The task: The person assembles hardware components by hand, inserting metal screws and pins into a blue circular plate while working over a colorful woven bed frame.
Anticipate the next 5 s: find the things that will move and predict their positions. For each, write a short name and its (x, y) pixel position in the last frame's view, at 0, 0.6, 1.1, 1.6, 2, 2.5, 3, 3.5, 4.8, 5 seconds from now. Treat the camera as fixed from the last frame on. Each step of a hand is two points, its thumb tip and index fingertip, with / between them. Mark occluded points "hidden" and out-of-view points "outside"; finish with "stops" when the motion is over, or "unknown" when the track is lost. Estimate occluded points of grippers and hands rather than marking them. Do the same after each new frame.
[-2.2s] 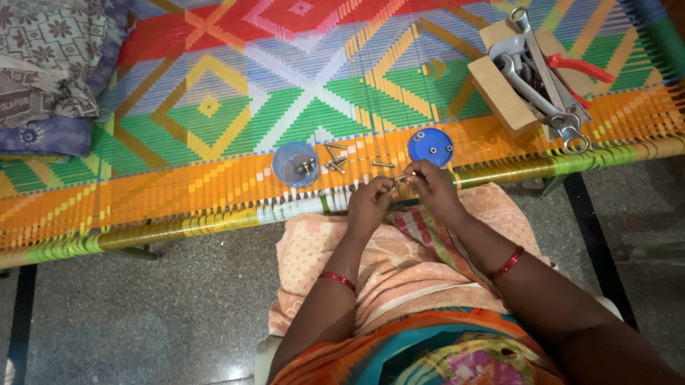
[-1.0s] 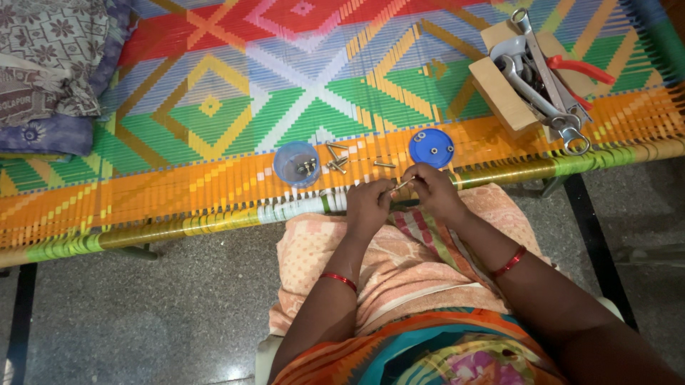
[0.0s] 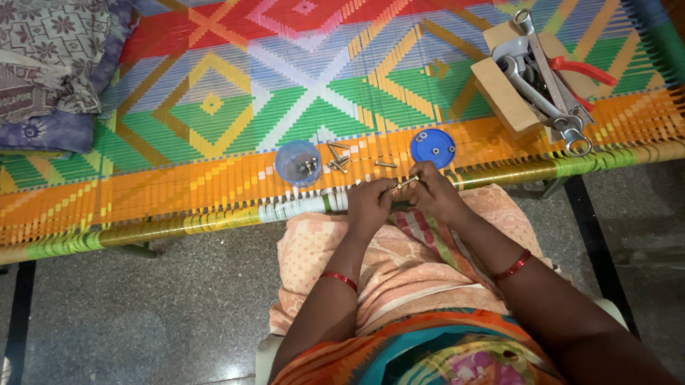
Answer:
right hand: (409, 180)/(410, 175) (411, 182)/(410, 174) (415, 186)/(413, 177) (407, 185)/(413, 186) (411, 179)/(417, 196) (405, 185)/(411, 185) (406, 185)/(412, 184) (405, 182)/(409, 189) (420, 170)/(409, 181) (413, 179)/(407, 170)

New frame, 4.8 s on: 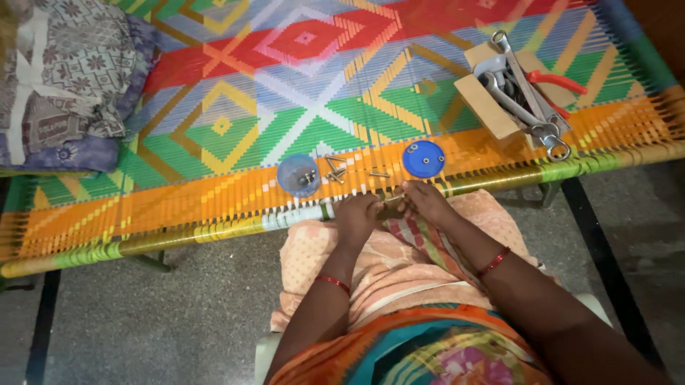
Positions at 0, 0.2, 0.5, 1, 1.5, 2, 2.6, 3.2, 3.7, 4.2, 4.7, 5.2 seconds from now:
long steel bolt: (392, 200) (386, 199) (382, 197) (390, 206) (397, 215) (397, 224) (398, 224) (401, 224) (400, 229) (392, 221) (348, 189) (315, 186)
small steel hex nut: hidden hidden hidden (390, 223) (404, 235) (401, 238) hidden hidden hidden hidden (354, 197) hidden
left hand: (379, 205)/(376, 201) (374, 204)/(375, 203) (375, 201)/(385, 206) (385, 205)/(396, 211) (378, 200)/(384, 196) (387, 206)/(393, 204) (387, 204)/(388, 204) (385, 205)/(390, 204) (387, 206)/(387, 211) (382, 202)/(383, 204) (334, 190)/(343, 185) (347, 187)/(346, 187)
right hand: (406, 183)/(397, 194) (400, 192)/(395, 185) (399, 198)/(391, 183) (390, 203)/(380, 197) (396, 212)/(394, 206) (396, 217)/(387, 221) (395, 218)/(391, 220) (397, 212)/(393, 217) (392, 216)/(392, 225) (392, 216)/(386, 215) (339, 181)/(338, 176) (293, 169)/(294, 167)

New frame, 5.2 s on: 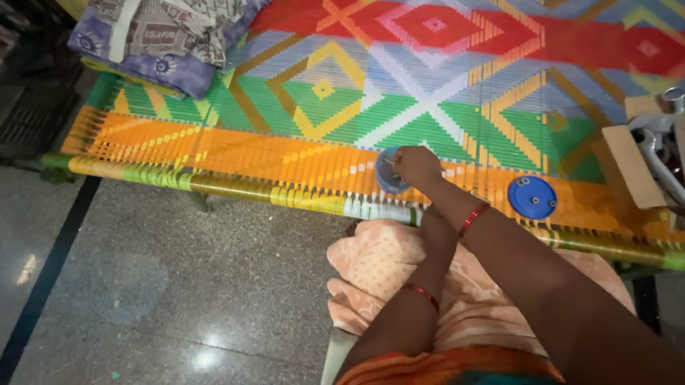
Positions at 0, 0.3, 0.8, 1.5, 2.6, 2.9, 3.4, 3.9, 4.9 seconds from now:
long steel bolt: (416, 191) (392, 180) stops
small steel hex nut: (535, 200) (535, 200) (535, 200) hidden hidden hidden hidden hidden (511, 235)
left hand: (452, 205)/(448, 203) (449, 208)/(456, 207) (440, 208)/(440, 202) (432, 210)/(432, 201) (418, 202)/(418, 192) (446, 218)/(455, 206) (445, 211)/(446, 204) (437, 211)/(435, 203) (487, 229)/(482, 223)
right hand: (395, 165)/(395, 163) (419, 160)/(417, 157) (552, 216)/(548, 212) (532, 221)/(528, 213) (534, 222)/(531, 218) (546, 220)/(545, 214) (541, 227)/(542, 220) (543, 228)/(542, 222) (517, 240)/(514, 228)

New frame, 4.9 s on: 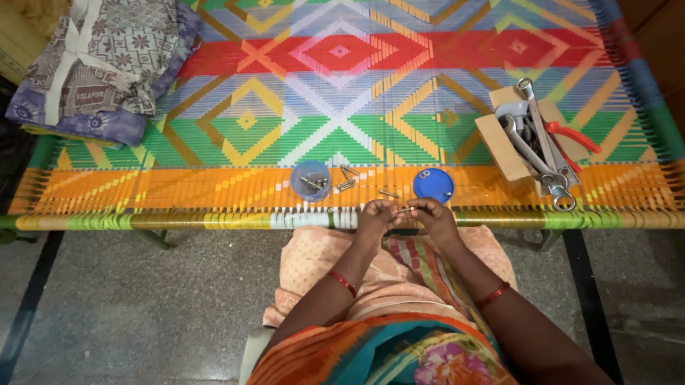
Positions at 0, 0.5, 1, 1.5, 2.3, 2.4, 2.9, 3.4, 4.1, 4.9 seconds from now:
steel bolt: (398, 213) (401, 216) (407, 218) (404, 224) stops
small steel hex nut: (412, 209) (411, 214) (418, 217) (414, 226) stops
left hand: (392, 208)/(388, 204) (392, 209)/(390, 207) (397, 213)/(393, 210) (394, 218)/(391, 213) (408, 236)/(401, 232) (403, 233)/(403, 230) (400, 230)/(405, 225) stops
right hand: (414, 211)/(411, 202) (415, 215)/(412, 209) (422, 212)/(416, 214) (416, 232)/(415, 221) (410, 237)/(409, 229) (410, 237)/(408, 228) (412, 232)/(406, 224) stops

